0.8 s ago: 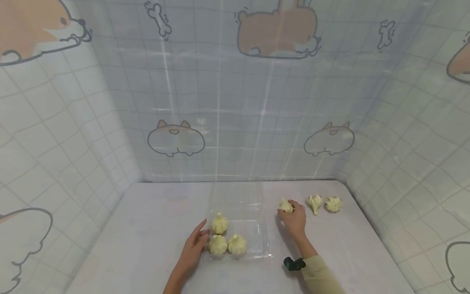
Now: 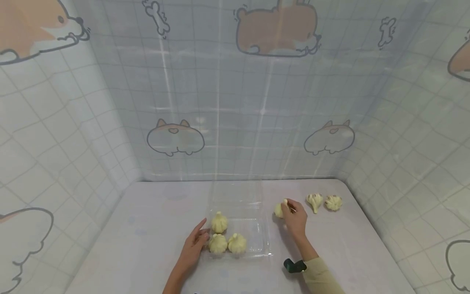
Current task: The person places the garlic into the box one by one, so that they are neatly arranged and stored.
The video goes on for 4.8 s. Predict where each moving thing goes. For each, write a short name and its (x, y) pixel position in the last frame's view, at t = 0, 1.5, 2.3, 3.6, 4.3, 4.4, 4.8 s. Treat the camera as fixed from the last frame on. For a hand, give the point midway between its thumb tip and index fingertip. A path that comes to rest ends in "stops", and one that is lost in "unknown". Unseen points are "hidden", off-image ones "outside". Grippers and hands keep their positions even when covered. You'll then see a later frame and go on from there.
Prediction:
white garlic bulb: (281, 211) (254, 213) (243, 217) (237, 223) stops
right hand: (279, 204) (251, 207) (240, 211) (232, 216) (230, 220) stops

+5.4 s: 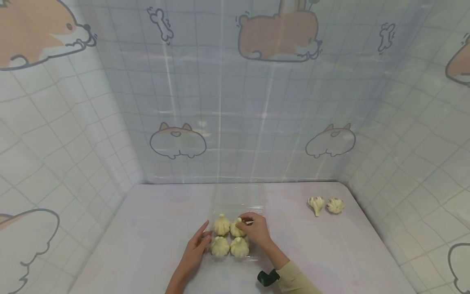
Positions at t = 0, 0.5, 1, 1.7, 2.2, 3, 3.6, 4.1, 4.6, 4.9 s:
right hand: (231, 223) (231, 224) (230, 224) (234, 222) (248, 216) (281, 208) (302, 207) (311, 211) (313, 213) (313, 213)

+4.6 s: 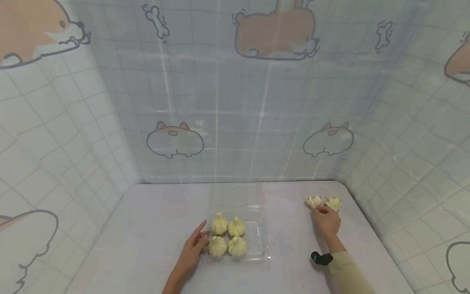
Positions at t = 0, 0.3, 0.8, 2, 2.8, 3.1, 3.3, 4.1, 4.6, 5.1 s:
white garlic bulb: (314, 202) (314, 202) (310, 201) (288, 214) (271, 222) (265, 227) (263, 229) (256, 240) (254, 245) (254, 245)
right hand: (311, 212) (311, 212) (311, 214) (287, 206) (269, 215) (262, 222) (259, 224) (252, 234) (249, 238) (249, 240)

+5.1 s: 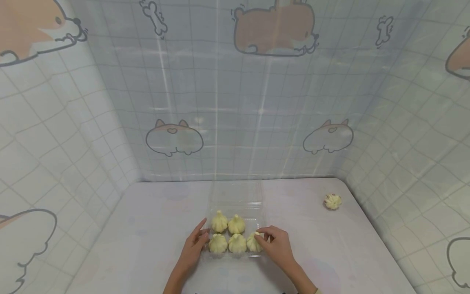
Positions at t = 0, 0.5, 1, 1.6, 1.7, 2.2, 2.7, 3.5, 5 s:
right hand: (249, 237) (249, 238) (249, 239) (251, 239) (253, 239) (274, 226) (305, 199) (329, 181) (330, 200)

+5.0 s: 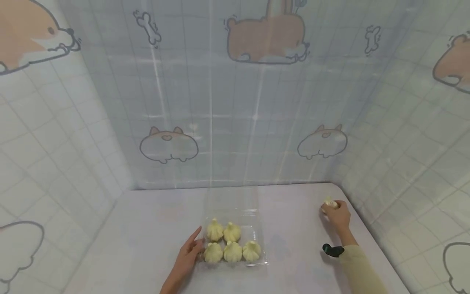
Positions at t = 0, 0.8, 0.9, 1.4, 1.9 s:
white garlic bulb: (330, 204) (325, 206) (324, 207) (314, 207) (300, 209)
right hand: (326, 205) (320, 206) (321, 205) (316, 202) (300, 202)

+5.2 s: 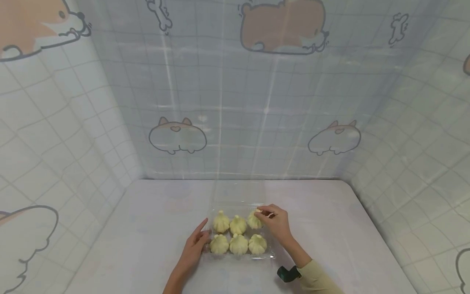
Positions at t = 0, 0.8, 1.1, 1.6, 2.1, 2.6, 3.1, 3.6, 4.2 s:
left hand: (200, 227) (200, 227) (201, 227) (200, 227) (200, 227) (200, 227) (201, 227) (196, 220) (196, 197)
right hand: (250, 213) (249, 217) (249, 218) (249, 218) (249, 219) (249, 220) (249, 220) (257, 207) (267, 192)

